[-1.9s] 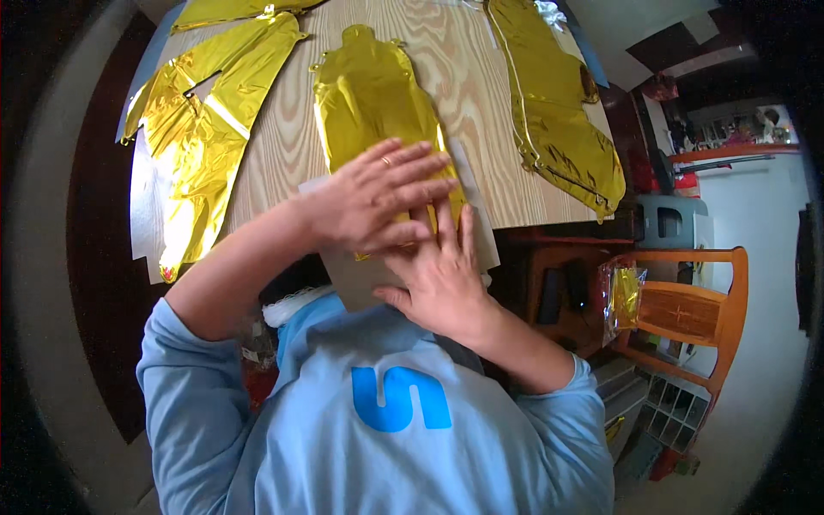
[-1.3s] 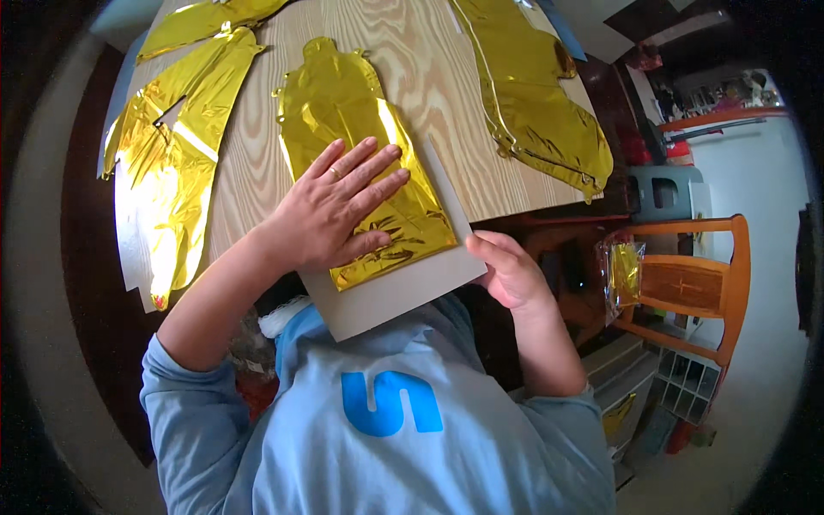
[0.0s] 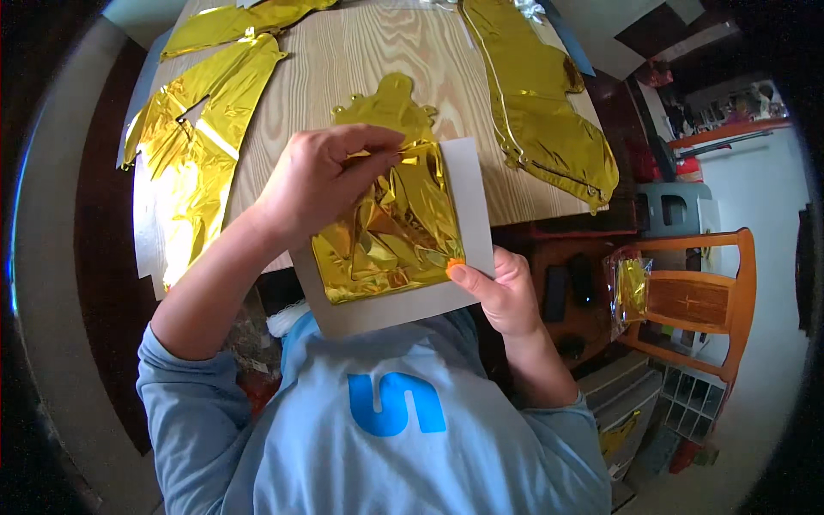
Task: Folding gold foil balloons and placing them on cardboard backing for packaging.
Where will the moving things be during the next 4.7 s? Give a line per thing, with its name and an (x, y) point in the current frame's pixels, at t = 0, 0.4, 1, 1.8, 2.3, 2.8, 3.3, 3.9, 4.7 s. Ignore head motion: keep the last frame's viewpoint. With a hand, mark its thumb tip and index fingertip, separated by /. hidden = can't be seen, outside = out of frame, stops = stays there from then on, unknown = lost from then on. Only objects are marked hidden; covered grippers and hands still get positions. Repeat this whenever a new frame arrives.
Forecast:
gold foil balloon: (386, 212) (388, 218) (389, 241) (416, 268) (387, 221) (401, 203) (375, 173) (364, 172) (374, 173)
cardboard backing card: (390, 238) (396, 239) (395, 250) (418, 285) (390, 244) (398, 236) (380, 194) (372, 195) (372, 195)
left hand: (388, 161)/(388, 147) (380, 160)/(376, 131) (369, 168)/(361, 174) (421, 202)/(378, 198) (352, 162)/(346, 162) (370, 159)/(370, 154) (352, 168)/(345, 138) (369, 207)/(343, 139) unknown
right hand: (454, 268)/(445, 254) (468, 282)/(459, 261) (473, 290)/(464, 270) (497, 310)/(489, 290) (464, 258)/(454, 238) (471, 244)/(460, 224) (430, 198)/(430, 185) (371, 182)/(387, 136) (392, 150)/(404, 111)

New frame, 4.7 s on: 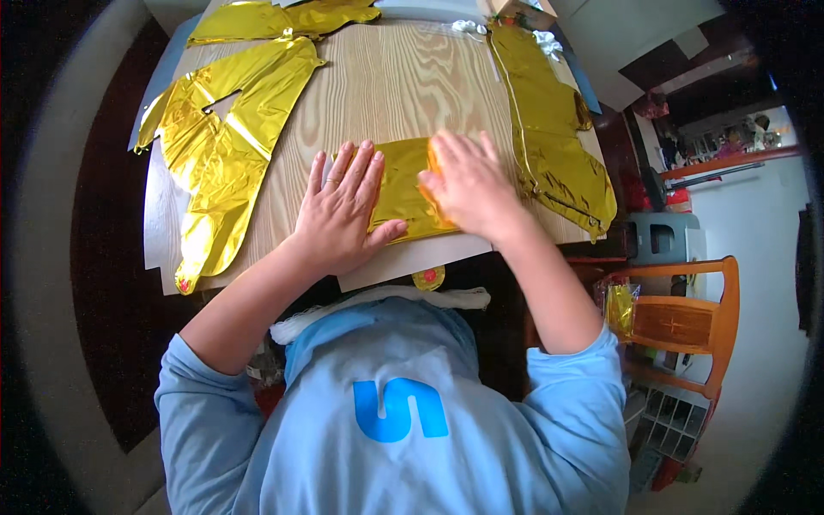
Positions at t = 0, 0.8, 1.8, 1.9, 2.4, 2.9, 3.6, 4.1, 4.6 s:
right hand: (422, 171)/(434, 135) (396, 144)/(407, 132) (428, 138)/(436, 140) (430, 144)/(439, 144) (439, 133)/(442, 134) (385, 206)/(393, 154) (389, 213)/(391, 151) (382, 217)/(396, 147) unknown

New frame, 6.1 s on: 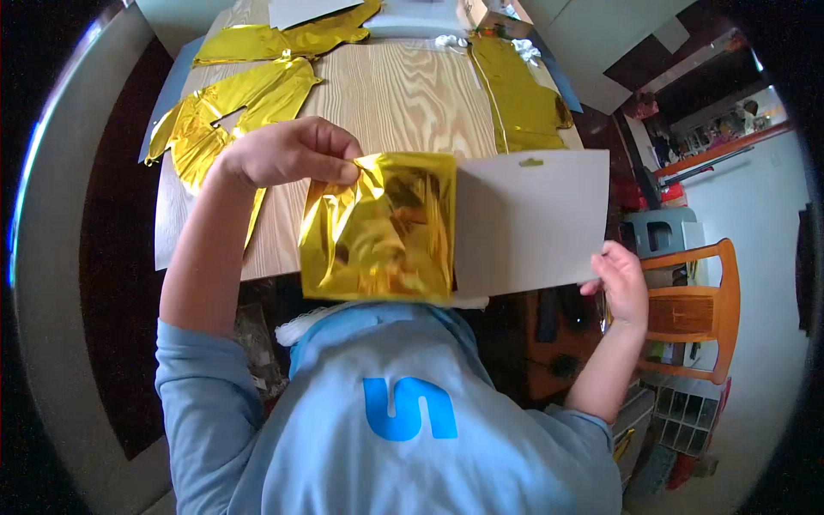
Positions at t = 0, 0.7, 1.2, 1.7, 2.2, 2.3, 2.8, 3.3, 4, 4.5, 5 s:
gold foil balloon: (380, 228) (400, 201) (399, 198) (404, 198) (409, 191) (407, 191) (396, 169) (396, 170) (389, 155) (408, 185) (400, 184)
cardboard backing card: (528, 224) (410, 191) (406, 194) (406, 194) (397, 184) (393, 175) (389, 162) (389, 162) (389, 149) (409, 186) (407, 189)
left hand: (354, 172)/(352, 184) (379, 162)/(367, 168) (376, 161)/(368, 168) (387, 154)/(372, 156) (386, 152)/(369, 150) (384, 150)/(366, 144) (364, 129)/(356, 116) (349, 144)/(344, 112) (370, 160)/(352, 113) (343, 209)/(354, 146) (381, 232)/(385, 180)
right hand: (593, 254)/(583, 253) (476, 205)/(479, 217) (446, 151)/(438, 152) (450, 159)/(450, 168) (446, 144)/(447, 147) (450, 140)/(450, 143) (400, 161)/(402, 124) (395, 150)/(398, 116) (387, 139)/(398, 102) (410, 173)/(421, 133) (402, 171)/(413, 130)

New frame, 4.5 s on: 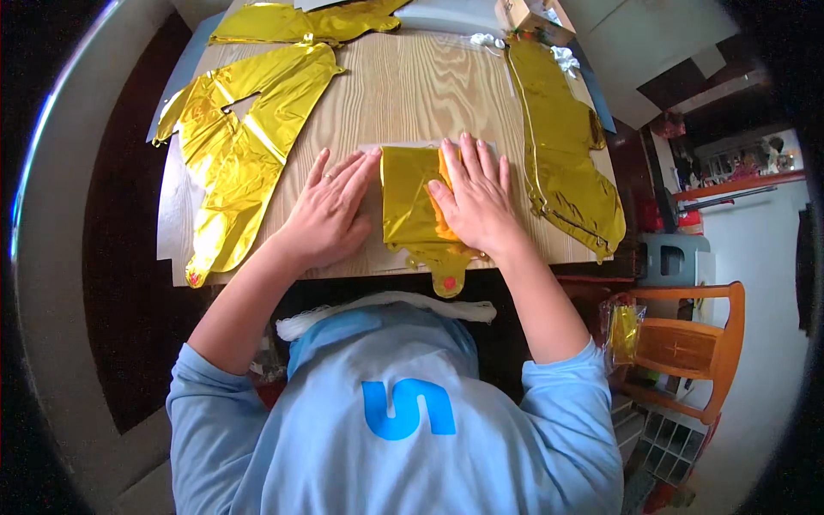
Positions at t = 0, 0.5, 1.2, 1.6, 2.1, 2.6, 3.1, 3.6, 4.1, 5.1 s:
small white ribbon bundle: (478, 39) (478, 39) (478, 39) (476, 44) (528, 94) hidden hidden hidden hidden hidden
left hand: (358, 216)/(377, 152) (396, 246)/(406, 192) (383, 241)/(402, 219) (386, 239)/(401, 218) (382, 227)/(394, 213) (385, 181)/(396, 169) (390, 196)/(406, 182) (396, 235)/(414, 219) (415, 243)/(414, 187) unknown
right hand: (433, 185)/(450, 141) (426, 182)/(442, 137) (477, 99)/(475, 95) (483, 42)/(478, 43) (534, 101)/(529, 96) (461, 252)/(460, 205) (470, 249)/(466, 236) (519, 181)/(524, 160) (446, 188)/(452, 143) (476, 52)/(476, 52)

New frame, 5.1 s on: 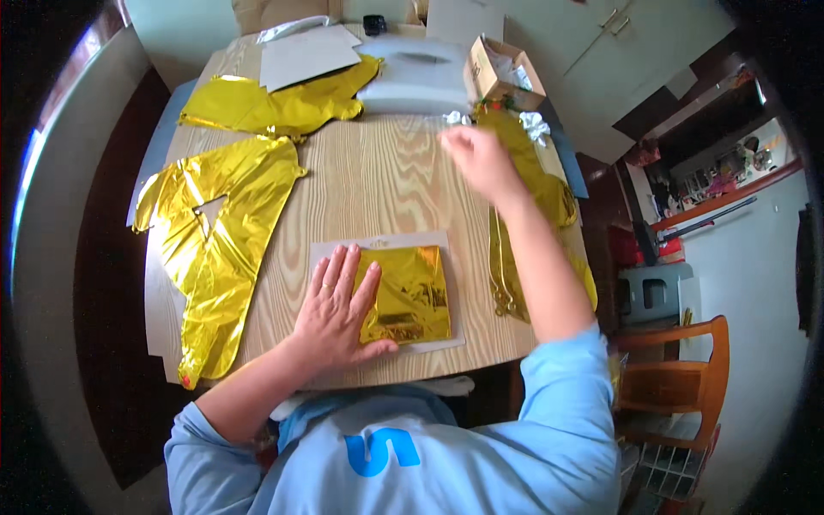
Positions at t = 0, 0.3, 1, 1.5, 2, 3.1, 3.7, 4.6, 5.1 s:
gold foil balloon: (399, 295) (399, 295) (399, 295) (399, 295) (399, 295) (399, 295) (399, 295) (387, 316) (390, 350)
cardboard backing card: (388, 295) (388, 295) (388, 295) (388, 295) (388, 295) (388, 295) (388, 295) (384, 319) (386, 350)
clear plastic bag: hidden hidden (425, 73) (398, 84) (368, 162) (396, 197) (388, 166) (378, 212) (372, 234)
right hand: (447, 143)/(447, 140) (439, 69)/(458, 69) (453, 71)/(462, 73) (417, 113)/(426, 121) (383, 250)/(374, 204) (387, 256)/(389, 245) (346, 200)/(360, 146) (389, 308)/(396, 269) (475, 383)/(465, 376)

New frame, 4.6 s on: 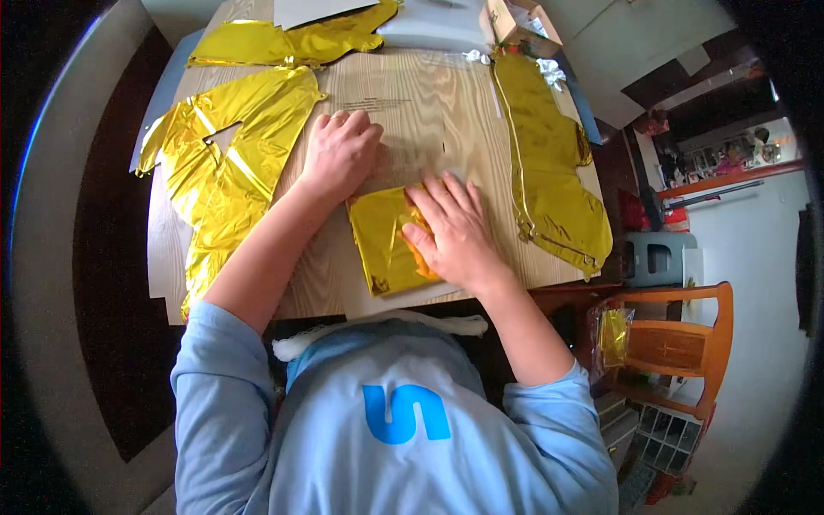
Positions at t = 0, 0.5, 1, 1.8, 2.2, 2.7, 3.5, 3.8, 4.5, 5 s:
gold foil balloon: (404, 239) (407, 276) (488, 289) (441, 269) (427, 265) (418, 255) (383, 347) (409, 360) (400, 324) (408, 308)
cardboard backing card: (400, 245) (403, 277) (482, 287) (432, 272) (419, 267) (409, 256) (377, 344) (402, 354) (394, 315) (399, 299)
clear plastic bag: (393, 135) (387, 155) (387, 174) (386, 182) (387, 208) (394, 212) (373, 314) (403, 334) (394, 310) (399, 296)
left hand: (367, 143)/(374, 132) (367, 168)/(368, 163) (366, 191)/(373, 180) (371, 215)/(378, 203) (378, 235)/(383, 221) (382, 266)/(397, 245) (325, 318)/(343, 303) (357, 332)/(373, 325) (346, 365)/(352, 328) (362, 365)/(347, 322)
right hand: (407, 229)/(414, 189) (497, 309)/(485, 303) (508, 325)/(498, 321) (467, 303)/(455, 303) (446, 300)/(436, 292) (436, 293)/(425, 292) (465, 371)/(440, 336) (482, 300)/(464, 287) (452, 354)/(454, 303) (445, 367)/(487, 290)

